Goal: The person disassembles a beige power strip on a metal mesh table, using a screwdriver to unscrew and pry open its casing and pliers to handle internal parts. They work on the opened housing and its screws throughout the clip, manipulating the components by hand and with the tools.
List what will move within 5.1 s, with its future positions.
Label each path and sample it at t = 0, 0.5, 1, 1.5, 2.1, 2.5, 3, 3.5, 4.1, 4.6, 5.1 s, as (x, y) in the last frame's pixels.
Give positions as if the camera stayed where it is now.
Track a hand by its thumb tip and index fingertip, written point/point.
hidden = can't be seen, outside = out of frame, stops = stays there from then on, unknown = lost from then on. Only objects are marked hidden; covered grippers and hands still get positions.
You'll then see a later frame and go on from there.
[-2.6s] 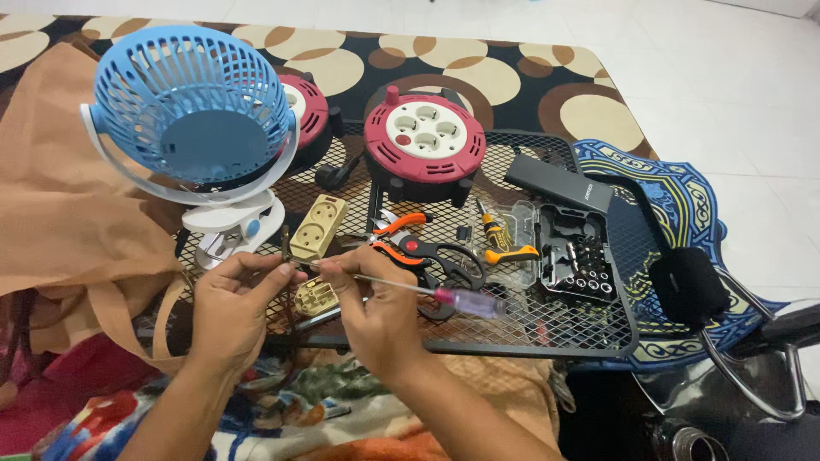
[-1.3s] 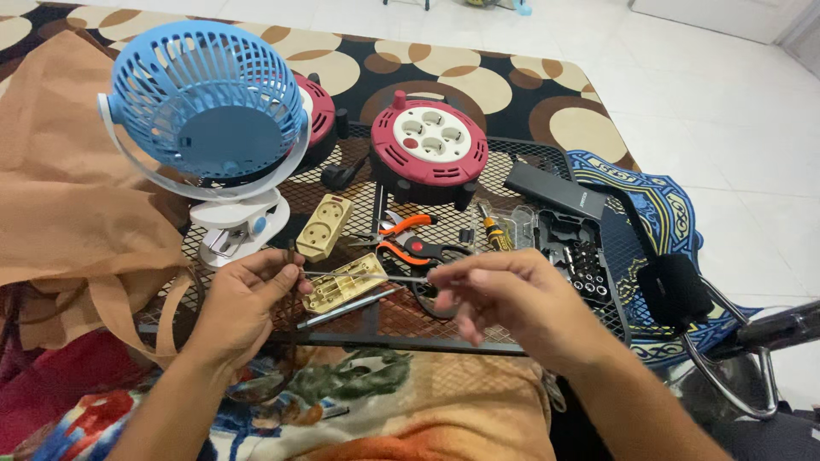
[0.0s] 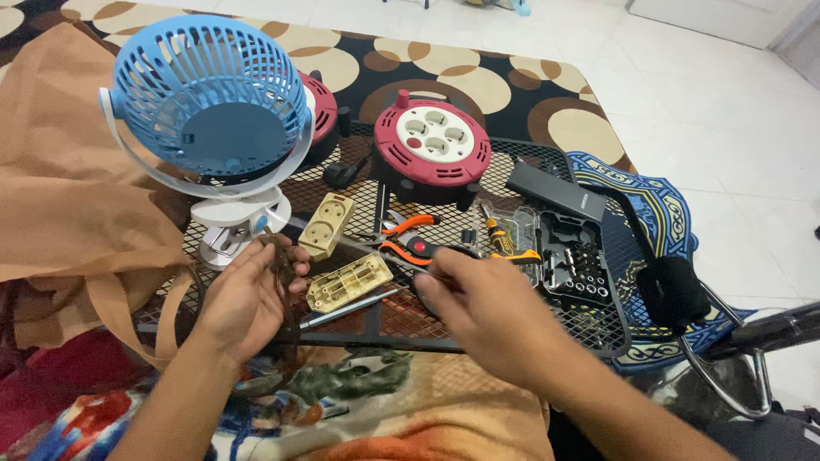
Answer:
long screwdriver with clear purple handle: (413, 266) (279, 217) (322, 203) (333, 200) (339, 199) (329, 208) (334, 202) (346, 201) (351, 201) (351, 205) (408, 231)
brown cable with brass contact strips: (282, 266) (295, 257) (313, 260) (319, 265) (311, 267) (298, 271) (304, 273) (312, 272) (316, 272) (316, 270) (308, 269)
left hand: (266, 244)/(285, 244) (287, 246)/(301, 242) (309, 247)/(328, 239) (310, 247)/(318, 246) (297, 253)/(300, 242) (281, 259)/(287, 248) (296, 270)/(298, 243) (305, 268)/(304, 240) (310, 266)/(315, 252) (313, 266)/(322, 257) (303, 262)/(313, 252)
right hand: (416, 285)/(435, 289) (306, 264)/(318, 250) (322, 254)/(343, 241) (325, 252)/(347, 242) (324, 257)/(331, 241) (312, 259)/(325, 248) (315, 257)/(336, 246) (321, 258)/(338, 244) (325, 257)/(346, 246) (326, 261)/(346, 250) (429, 256)/(445, 277)

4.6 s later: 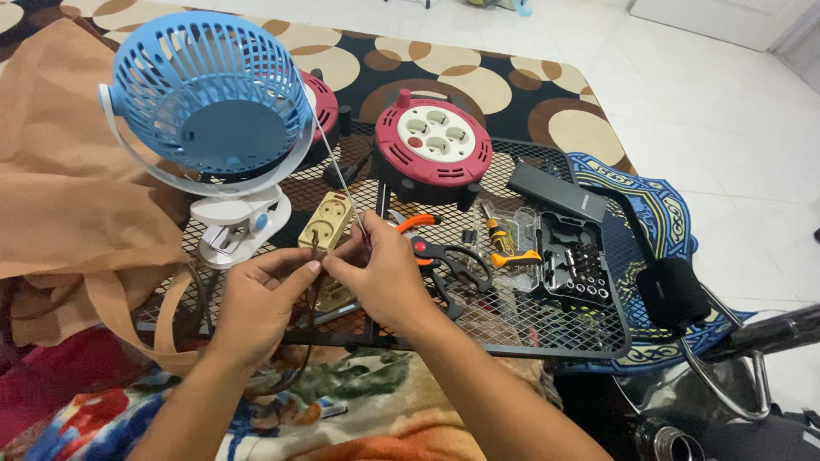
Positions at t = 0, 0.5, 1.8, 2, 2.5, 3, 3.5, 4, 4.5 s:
long screwdriver with clear purple handle: (352, 205) (409, 232) (413, 298) (416, 295) (415, 289) (421, 278) stops
brown cable with brass contact strips: (316, 269) (307, 268) (281, 264) (284, 264) (287, 267) (298, 268) stops
left hand: (313, 265)/(322, 256) (302, 261)/(313, 251) (274, 255)/(289, 248) (277, 255)/(290, 247) (281, 259)/(294, 251) (290, 265)/(301, 250) stops
right hand: (327, 260)/(347, 250) (431, 257)/(446, 278) (443, 325)/(421, 295) (447, 322)/(424, 295) (447, 318)/(423, 287) (469, 310)/(422, 269) (469, 315)/(428, 277) (452, 302)/(428, 279) (453, 298)/(450, 286)

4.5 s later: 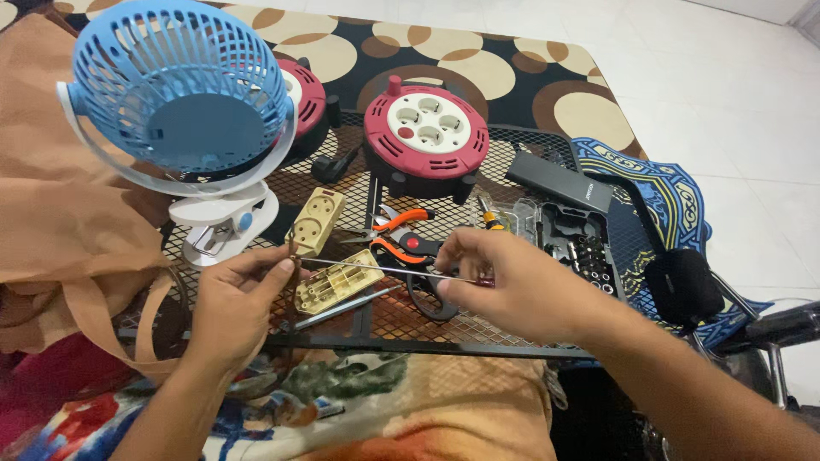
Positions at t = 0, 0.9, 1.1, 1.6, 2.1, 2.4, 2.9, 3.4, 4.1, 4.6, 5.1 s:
long screwdriver with clear purple handle: (420, 274) (411, 272) (405, 270) (406, 268) (445, 247) (455, 248) (441, 248) (434, 262) stops
brown cable with brass contact strips: (293, 270) (287, 264) (287, 265) (286, 263) (282, 264) (275, 263) (287, 264) (310, 281) (295, 282) stops
left hand: (290, 263)/(300, 250) (283, 263)/(292, 248) (284, 262)/(292, 248) (280, 261)/(292, 247) (276, 261)/(285, 248) (268, 261)/(278, 246) (279, 262)/(291, 248) (312, 281)/(325, 269) (284, 274)/(303, 264) (288, 272)/(315, 269) (322, 291)/(327, 295)
right hand: (450, 292)/(448, 279) (435, 288)/(435, 280) (448, 306)/(430, 279) (444, 289)/(439, 276) (471, 270)/(472, 255) (470, 260)/(461, 233) (467, 270)/(467, 241) (309, 285)/(324, 266) (329, 279)/(332, 281) (359, 281)/(346, 268) (353, 275)/(348, 261)

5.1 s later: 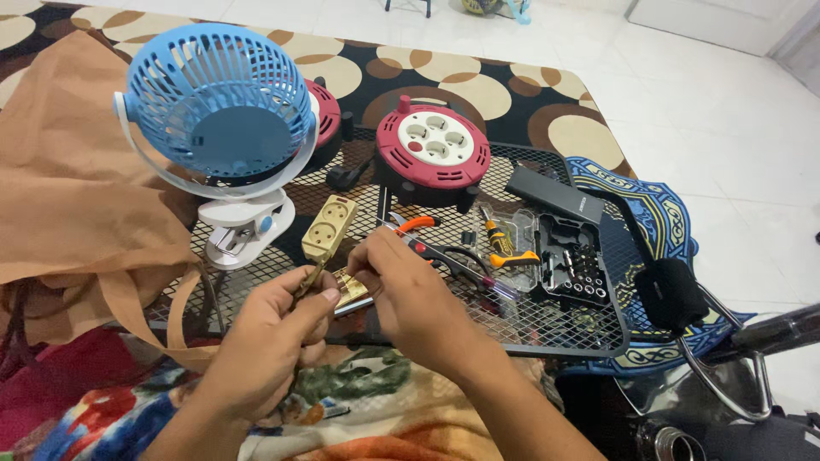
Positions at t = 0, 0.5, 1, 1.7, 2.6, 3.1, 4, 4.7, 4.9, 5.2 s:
slim silver precision screwdriver: (355, 306) (355, 306) (355, 306) (355, 306) (355, 306) (400, 258) (369, 277) (364, 279) (359, 284) (348, 294)
brown cable with brass contact strips: (309, 282) (309, 280) (320, 282) (317, 277) (287, 257) (291, 259) (296, 263) stops
left hand: (333, 294)/(338, 298) (331, 288)/(333, 291) (338, 290)/(347, 289) (327, 274)/(332, 275) (300, 248)/(307, 249) (309, 257)/(317, 246) (317, 257)/(324, 249) stops
right hand: (366, 279)/(363, 266) (346, 282)/(363, 246) (351, 280)/(367, 245) (386, 264)/(397, 230) (401, 318)/(395, 301) (418, 281)/(419, 271) (329, 261)/(330, 254) (327, 262)/(331, 256) (322, 263)/(328, 257) (320, 269)/(327, 260)

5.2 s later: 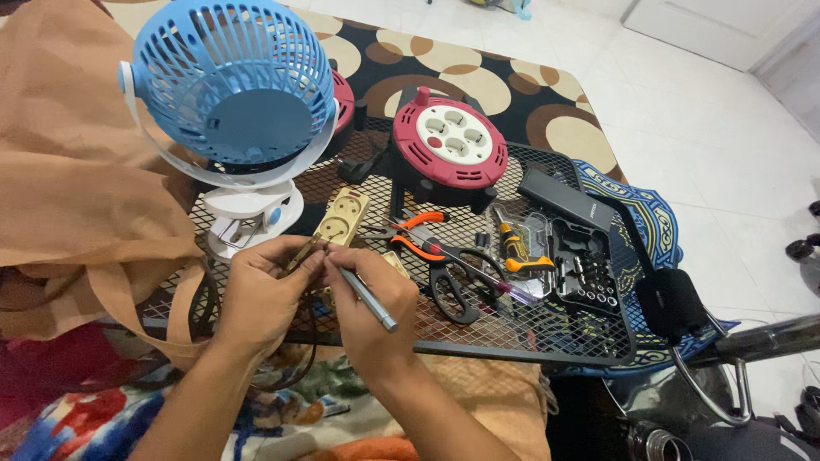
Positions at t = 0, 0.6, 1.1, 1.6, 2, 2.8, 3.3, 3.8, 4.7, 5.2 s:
long screwdriver with clear purple handle: (471, 268) (471, 268) (471, 268) (471, 268) (471, 268) (474, 248) (446, 305) (398, 313) stops
slim silver precision screwdriver: (363, 293) (363, 297) (379, 284) (417, 277) (409, 285) (410, 276) stops
brown cable with brass contact strips: (300, 259) (301, 260) (303, 259) (300, 257) (279, 256) (250, 254) (263, 249) (284, 250) stops
left hand: (321, 256)/(330, 247) (325, 258)/(330, 247) (324, 256)/(329, 246) (313, 255)/(318, 248) (285, 252)/(290, 248) (256, 247)/(262, 241) (276, 248)/(281, 238) (297, 249)/(305, 238) stops
right hand: (327, 264)/(335, 255) (329, 267)/(334, 259) (337, 262)/(338, 255) (422, 301)/(431, 281) (394, 310)/(417, 294) (430, 251)/(436, 244) (390, 313)/(370, 284) (395, 330)/(377, 294) stops

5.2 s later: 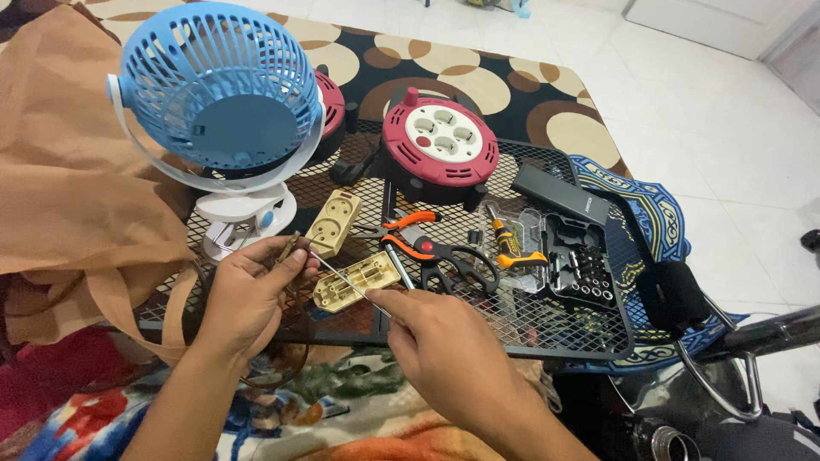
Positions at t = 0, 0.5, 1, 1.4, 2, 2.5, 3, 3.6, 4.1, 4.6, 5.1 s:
long screwdriver with clear purple handle: (377, 306) (377, 303) (379, 298) (379, 300) (382, 300) (385, 295) (396, 283) (395, 286) (407, 291) (389, 263) (386, 256)
brown cable with brass contact strips: (287, 254) (287, 254) (287, 254) (290, 255) (296, 261) (297, 261) (297, 259) (305, 259) (297, 256) (329, 276) (331, 277)
left hand: (299, 253)/(307, 243) (300, 254)/(308, 242) (299, 253)/(310, 244) (303, 255)/(313, 246) (315, 262)/(321, 251) (315, 261)/(320, 247) (311, 260)/(319, 248) (316, 264)/(322, 254) (308, 257)/(313, 240) (331, 282)/(337, 268) (308, 281)/(330, 267)
right hand: (393, 328)/(372, 296) (394, 327)/(373, 294) (396, 330)/(376, 289) (396, 327)/(378, 296) (411, 339)/(387, 295) (413, 327)/(384, 286) (416, 309)/(410, 302) (415, 310)/(412, 302) (423, 306)/(424, 296) (357, 282)/(356, 266) (362, 276)/(358, 278)

